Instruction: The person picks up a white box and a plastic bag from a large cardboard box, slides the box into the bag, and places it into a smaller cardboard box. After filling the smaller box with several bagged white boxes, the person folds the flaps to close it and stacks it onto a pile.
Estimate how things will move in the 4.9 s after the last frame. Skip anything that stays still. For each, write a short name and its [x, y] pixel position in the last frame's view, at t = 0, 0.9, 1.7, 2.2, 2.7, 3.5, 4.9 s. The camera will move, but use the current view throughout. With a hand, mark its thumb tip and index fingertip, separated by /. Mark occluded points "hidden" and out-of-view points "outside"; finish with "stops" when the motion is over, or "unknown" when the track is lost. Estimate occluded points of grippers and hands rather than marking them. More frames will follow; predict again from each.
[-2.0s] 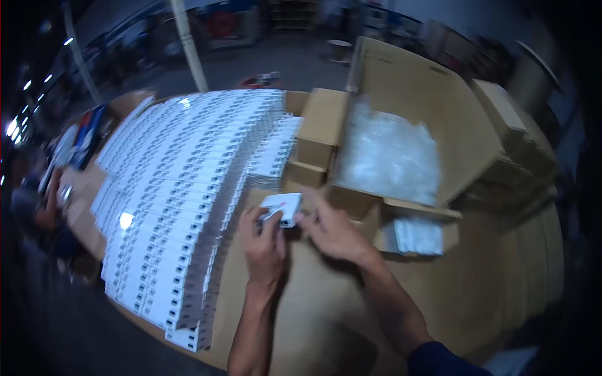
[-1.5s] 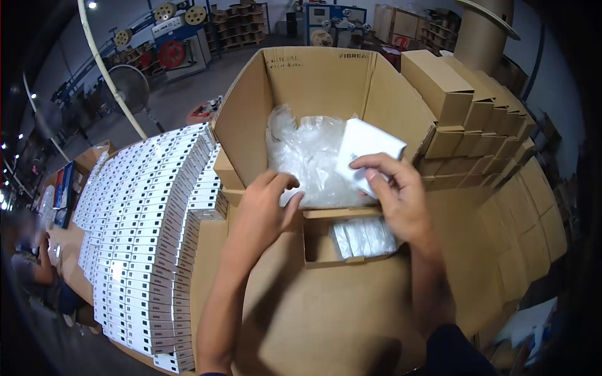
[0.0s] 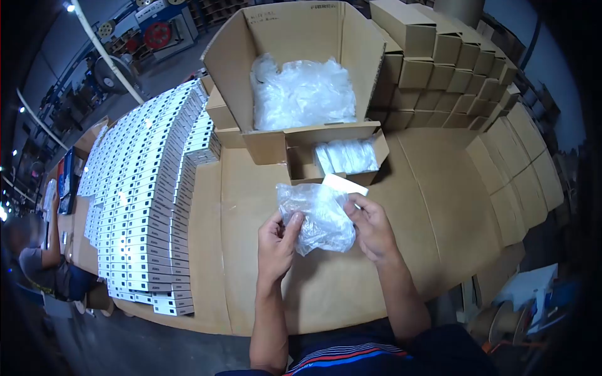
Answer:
small white box: [342, 193] [346, 220] [344, 219] [353, 218] [353, 220] [358, 218] [314, 216]
clear plastic bag: [315, 218] [314, 224] [324, 241] [323, 242] [323, 232] [314, 223] [315, 239]
left hand: [300, 214]/[304, 211] [315, 224]/[309, 217] [318, 217]/[309, 216] [310, 215]/[300, 208] [315, 218]/[303, 187] [244, 196]/[239, 182] [289, 240]/[300, 234]
right hand: [342, 204]/[336, 205] [352, 221]/[341, 212] [338, 238]/[340, 234] [347, 234]/[349, 236] [348, 237]/[350, 237] [346, 230]/[346, 230] [331, 225]/[314, 211]

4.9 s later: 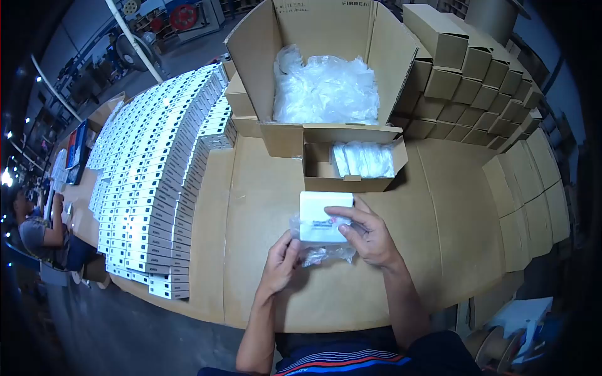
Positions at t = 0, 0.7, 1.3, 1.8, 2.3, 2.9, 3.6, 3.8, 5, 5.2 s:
small white box: [325, 217] [326, 243] [337, 254] [340, 253] [343, 250] [333, 256] [339, 253] [338, 245] [331, 160] [330, 160]
clear plastic bag: [322, 241] [329, 256] [336, 250] [339, 249] [339, 246] [332, 251] [336, 255] [335, 247] [331, 158] [331, 159]
left hand: [295, 239]/[308, 233] [298, 243]/[302, 224] [308, 246]/[314, 225] [321, 241]/[330, 246] [325, 238]/[334, 242] [312, 235]/[326, 244] [328, 259]/[328, 246] [327, 249]/[326, 235] [311, 201]/[308, 175] [279, 196]/[276, 174]
right hand: [340, 229]/[326, 212] [344, 241]/[349, 239] [354, 239]/[350, 238] [354, 236]/[362, 233] [345, 242]/[352, 240] [345, 258]/[337, 250] [347, 261]/[344, 245] [349, 254]/[346, 240] [333, 171]/[338, 174] [331, 179]/[337, 168]

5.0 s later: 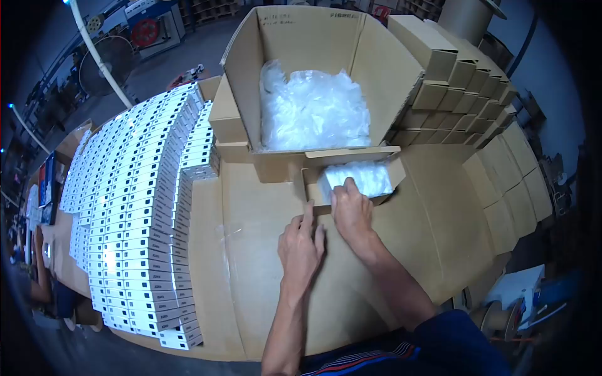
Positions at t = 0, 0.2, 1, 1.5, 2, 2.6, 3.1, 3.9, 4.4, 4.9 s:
small white box: hidden hidden [198, 171] [212, 205] [381, 88] [346, 74] [352, 71] [388, 66] [391, 230] [388, 260]
clear plastic bag: hidden hidden hidden hidden hidden [326, 94] [308, 84] [354, 83] [356, 242] [362, 260]
left hand: [318, 229]/[313, 204] [289, 231]/[283, 209] [196, 184]/[192, 168] [218, 235]/[212, 217] [330, 122]/[329, 118] [327, 82]/[318, 75] [296, 84]/[291, 71] [345, 80]/[339, 83] [293, 196]/[287, 183] [366, 235]/[356, 224]
right hand: [335, 194]/[339, 197] [335, 204]/[339, 192] [222, 174]/[205, 146] [226, 211]/[221, 201] [375, 102]/[366, 91] [335, 92]/[338, 84] [335, 77]/[341, 74] [383, 75]/[380, 81] [383, 253]/[386, 244] [383, 278]/[383, 272]

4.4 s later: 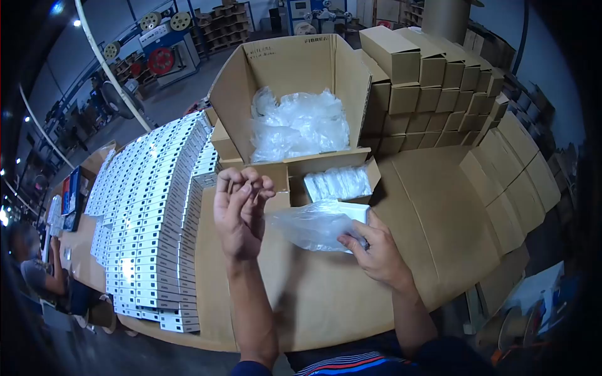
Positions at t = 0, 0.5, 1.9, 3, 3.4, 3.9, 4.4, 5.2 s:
small white box: [346, 218] [353, 250] [368, 251] [356, 231] [335, 237] [325, 243] [336, 251] [329, 257]
clear plastic bag: [313, 228] [321, 246] [335, 247] [339, 268] [332, 264] [328, 259] [335, 248] [328, 253]
left hand: [243, 181]/[240, 174] [316, 219]/[307, 210] [343, 266]/[328, 247] [344, 278]/[333, 259] [342, 275]/[328, 251] [306, 255]/[313, 245] [317, 253]/[316, 235] [309, 250]/[322, 252]
right hand: [339, 238]/[344, 232] [347, 266]/[350, 262] [355, 258]/[355, 260] [374, 243]/[361, 237] [359, 251]/[340, 232] [348, 243]/[346, 239] [358, 241]/[358, 239] [343, 249]/[343, 245]

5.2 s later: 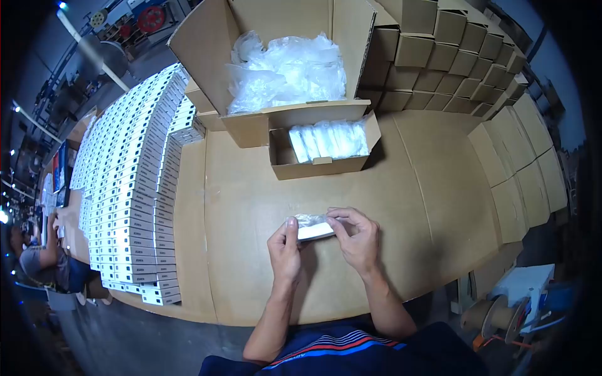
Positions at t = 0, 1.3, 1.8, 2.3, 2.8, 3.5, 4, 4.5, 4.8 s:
small white box: [313, 228] [304, 214] [281, 141] [288, 144] stops
clear plastic bag: [311, 224] [301, 214] [280, 138] [287, 142] stops
small white box: hidden hidden hidden hidden hidden [183, 140] [199, 143] [317, 28] [319, 13]
clear plastic bag: hidden hidden hidden hidden hidden hidden hidden [271, 65] [277, 20]
left hand: [290, 218]/[306, 221] [284, 214]/[284, 198] [284, 192]/[269, 157] [277, 191]/[271, 162] [203, 169]/[190, 151] [183, 152]/[180, 141] [205, 179]/[195, 169] [258, 65]/[257, 58] [255, 10]/[248, 13]
right hand: [330, 220]/[330, 215] [317, 221]/[314, 208] [286, 156]/[289, 145] [292, 156]/[298, 157] [272, 184]/[272, 146] [196, 144]/[185, 121] [199, 156]/[189, 146] [309, 51]/[300, 36] [281, 29]/[304, 10]

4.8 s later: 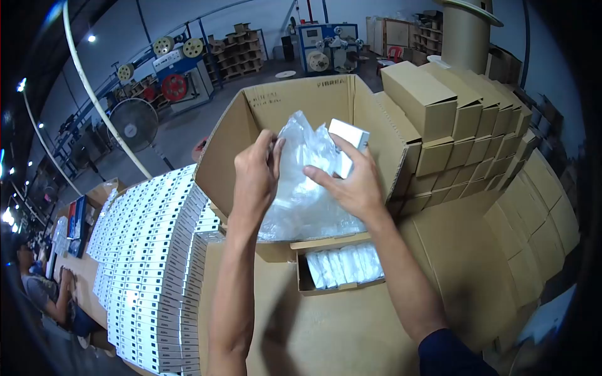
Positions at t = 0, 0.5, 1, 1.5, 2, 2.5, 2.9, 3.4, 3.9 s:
small white box: [347, 146] [331, 147] [332, 141] [338, 269] [373, 340] [355, 322] [347, 332] [352, 350] [353, 352]
clear plastic bag: [305, 155] [303, 162] [289, 184] [326, 315] [337, 354] [321, 343] [327, 354] [320, 365] [320, 354]
left hand: [282, 142]/[275, 143] [271, 146]/[266, 156] [247, 168]/[252, 182] [293, 308]/[294, 303] [319, 358]/[323, 357] [308, 349]/[298, 346] [320, 340]/[315, 342] [297, 337]/[280, 310] [332, 368]/[308, 344]
right hand: [310, 169]/[331, 139] [324, 136]/[320, 152] [311, 144]/[317, 148] [349, 268]/[344, 288] [358, 368]/[359, 342] [340, 335]/[344, 330] [334, 348]/[340, 343] [345, 366]/[351, 361] [339, 366]/[342, 358]

